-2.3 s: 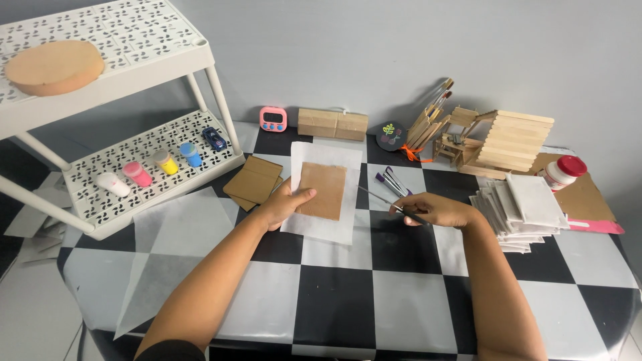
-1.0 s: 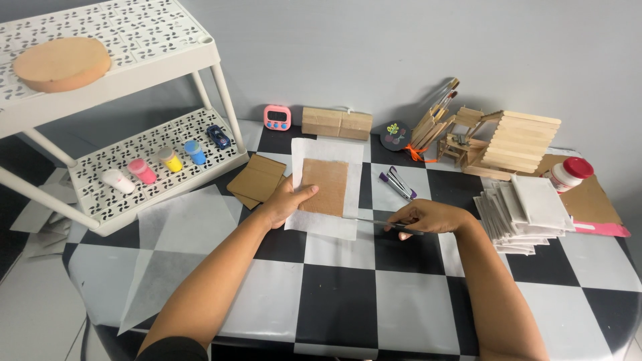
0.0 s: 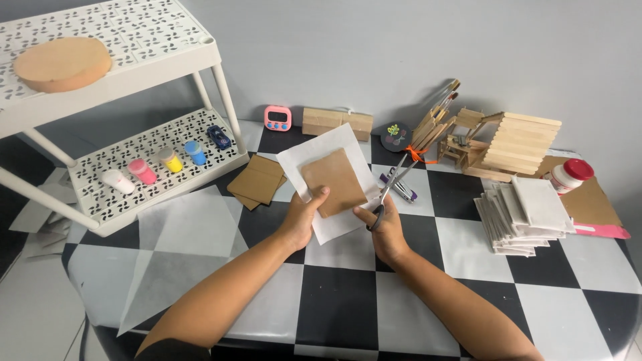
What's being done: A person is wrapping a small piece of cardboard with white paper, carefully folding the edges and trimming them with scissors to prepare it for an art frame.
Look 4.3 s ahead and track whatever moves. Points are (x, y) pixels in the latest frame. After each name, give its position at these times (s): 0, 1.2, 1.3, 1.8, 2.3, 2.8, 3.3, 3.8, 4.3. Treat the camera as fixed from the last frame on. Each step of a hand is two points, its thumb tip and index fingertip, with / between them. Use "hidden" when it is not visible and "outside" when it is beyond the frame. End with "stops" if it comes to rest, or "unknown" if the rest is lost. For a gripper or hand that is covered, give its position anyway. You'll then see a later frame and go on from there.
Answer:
brown cardboard square: (333, 183) (326, 166) (315, 155) (307, 147) (315, 151) (315, 152) (304, 150) stops
white wrapping paper: (332, 183) (327, 165) (315, 155) (307, 147) (315, 151) (315, 152) (307, 152) stops
black-handled scissors: (386, 192) (395, 182) (379, 184) (342, 223) (339, 224) (341, 225) (356, 212) (364, 198) (364, 198)
left hand: (335, 185)/(329, 181) (317, 175)/(310, 175) (310, 164)/(302, 165) (300, 162)/(290, 156) (307, 166)/(297, 160) (307, 167)/(297, 160) (298, 160)/(289, 151) (297, 165)/(285, 151) (298, 165)/(283, 149)
right hand: (346, 206)/(362, 185) (381, 186)/(386, 175) (367, 198)/(368, 190) (340, 242)/(342, 241) (336, 245)/(337, 240) (338, 245)/(337, 239) (351, 228)/(352, 228) (360, 213)/(357, 211) (359, 218)/(357, 211)

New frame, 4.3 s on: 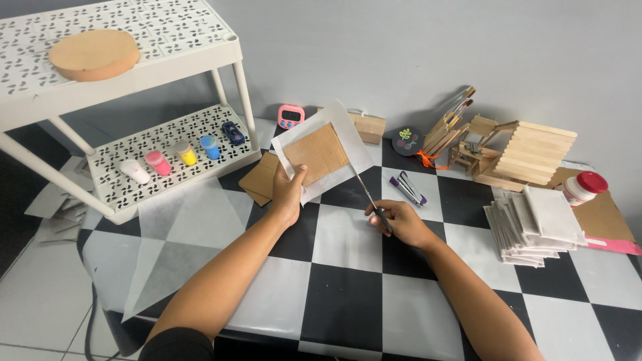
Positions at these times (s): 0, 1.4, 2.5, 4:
brown cardboard square: (316, 155) (348, 185) (348, 192) (353, 203)
white wrapping paper: (321, 155) (354, 186) (354, 193) (354, 207)
black-handled scissors: (373, 202) (460, 194) (455, 202) (455, 202)
left hand: (309, 165)/(295, 149) (333, 188)/(332, 169) (340, 194)/(337, 175) (335, 208)/(334, 171)
right hand: (366, 221)/(364, 214) (464, 210)/(464, 217) (386, 197)/(376, 203) (355, 234)/(348, 212)

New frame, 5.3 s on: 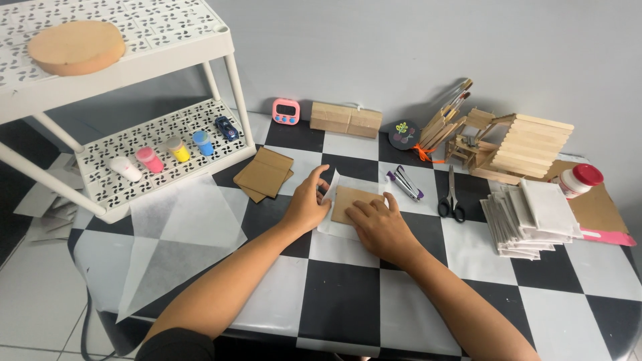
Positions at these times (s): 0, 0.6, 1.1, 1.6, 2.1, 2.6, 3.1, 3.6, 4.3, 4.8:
brown cardboard square: (353, 204) (360, 200) (361, 198) (359, 200) (364, 211) (359, 209) (357, 209) (356, 209) (356, 196) (350, 199)
left hand: (326, 202)/(326, 168) (336, 198)/(339, 174) (338, 209)/(348, 194) (344, 216)/(345, 193) (343, 216)/(345, 193) (342, 216)/(343, 197) (342, 216)/(342, 199) (341, 217)/(333, 190) (337, 204)/(337, 170) (338, 208)/(340, 181)
right hand: (358, 225)/(351, 213) (359, 227)/(349, 211) (363, 226)/(350, 211) (365, 222)/(355, 209) (387, 208)/(398, 218) (373, 208)/(373, 213) (378, 219)/(369, 202) (378, 219)/(384, 201) (368, 215)/(370, 193) (371, 211)/(389, 181)

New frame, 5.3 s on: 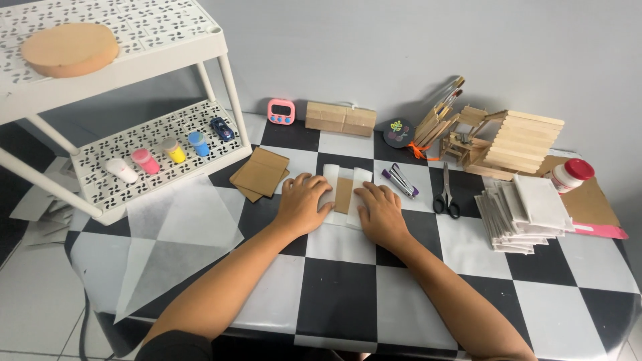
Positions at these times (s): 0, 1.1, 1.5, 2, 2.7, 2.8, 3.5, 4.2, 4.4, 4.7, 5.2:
white wrapping paper: (345, 197) (345, 190) (346, 189) (337, 186) (343, 212) (342, 212) (338, 198) (340, 196) stops
left hand: (331, 205)/(330, 192) (329, 204)/(333, 187) (330, 202)/(334, 196) (340, 213)/(336, 193) (329, 221)/(343, 206) (330, 221)/(344, 201) (320, 199)/(324, 183) (324, 201)/(326, 185) (325, 201)/(328, 187) (326, 206)/(327, 204) (331, 226)/(330, 211)
right hand: (361, 209)/(356, 192) (364, 202)/(359, 190) (356, 214)/(355, 197) (341, 221)/(334, 205) (375, 207)/(354, 201) (376, 209)/(353, 199) (377, 210)/(357, 205) (371, 214)/(359, 208) (364, 223)/(359, 215) (362, 224)/(357, 218) (356, 213)/(355, 212)

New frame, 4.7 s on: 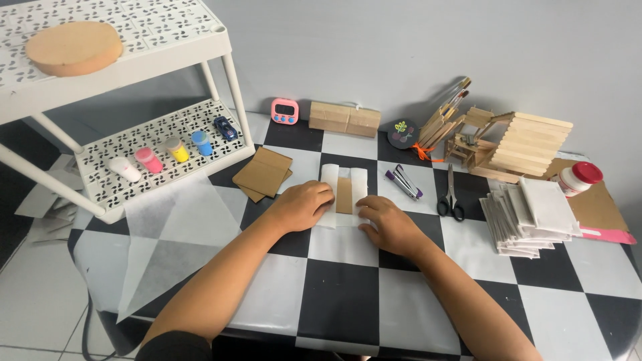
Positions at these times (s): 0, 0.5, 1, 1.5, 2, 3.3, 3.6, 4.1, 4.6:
left hand: (327, 207)/(329, 205) (333, 228)/(332, 212) (331, 216)/(332, 213) (330, 210)/(333, 213) (331, 208)/(332, 213) (330, 218)/(332, 216) (330, 210)/(333, 211) (328, 206)/(336, 200) (322, 201)/(320, 177)
right hand: (365, 226)/(359, 219) (359, 214)/(357, 214) (360, 221)/(358, 218) (363, 215)/(358, 216) (361, 214)/(357, 216) (360, 220)/(357, 213) (361, 212)/(356, 212) (363, 209)/(356, 197) (365, 207)/(363, 190)

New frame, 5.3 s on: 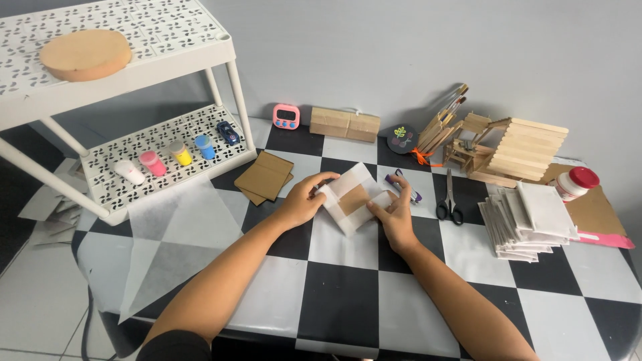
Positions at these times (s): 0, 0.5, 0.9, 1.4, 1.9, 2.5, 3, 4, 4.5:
brown cardboard square: (353, 201) (342, 226) (340, 238) (340, 214) (343, 212) (347, 196) (344, 201) stops
white wrapping paper: (354, 199) (343, 226) (340, 238) (345, 216) (345, 212) (348, 197) (349, 201) stops
left hand: (321, 197)/(335, 176) (325, 201)/(333, 189) (337, 207)/(341, 200) (340, 188)/(337, 187) (331, 187)/(328, 175) (313, 187)/(320, 182) (327, 198)/(332, 185) (318, 197)/(338, 192) (330, 219)/(337, 191)
right hand: (371, 203)/(392, 178) (376, 216)/(362, 191) (357, 219)/(352, 206) (365, 214)/(369, 186) (363, 222)/(366, 188) (377, 206)/(378, 196) (370, 215)/(369, 204) (373, 212)/(365, 203) (365, 223)/(363, 204)

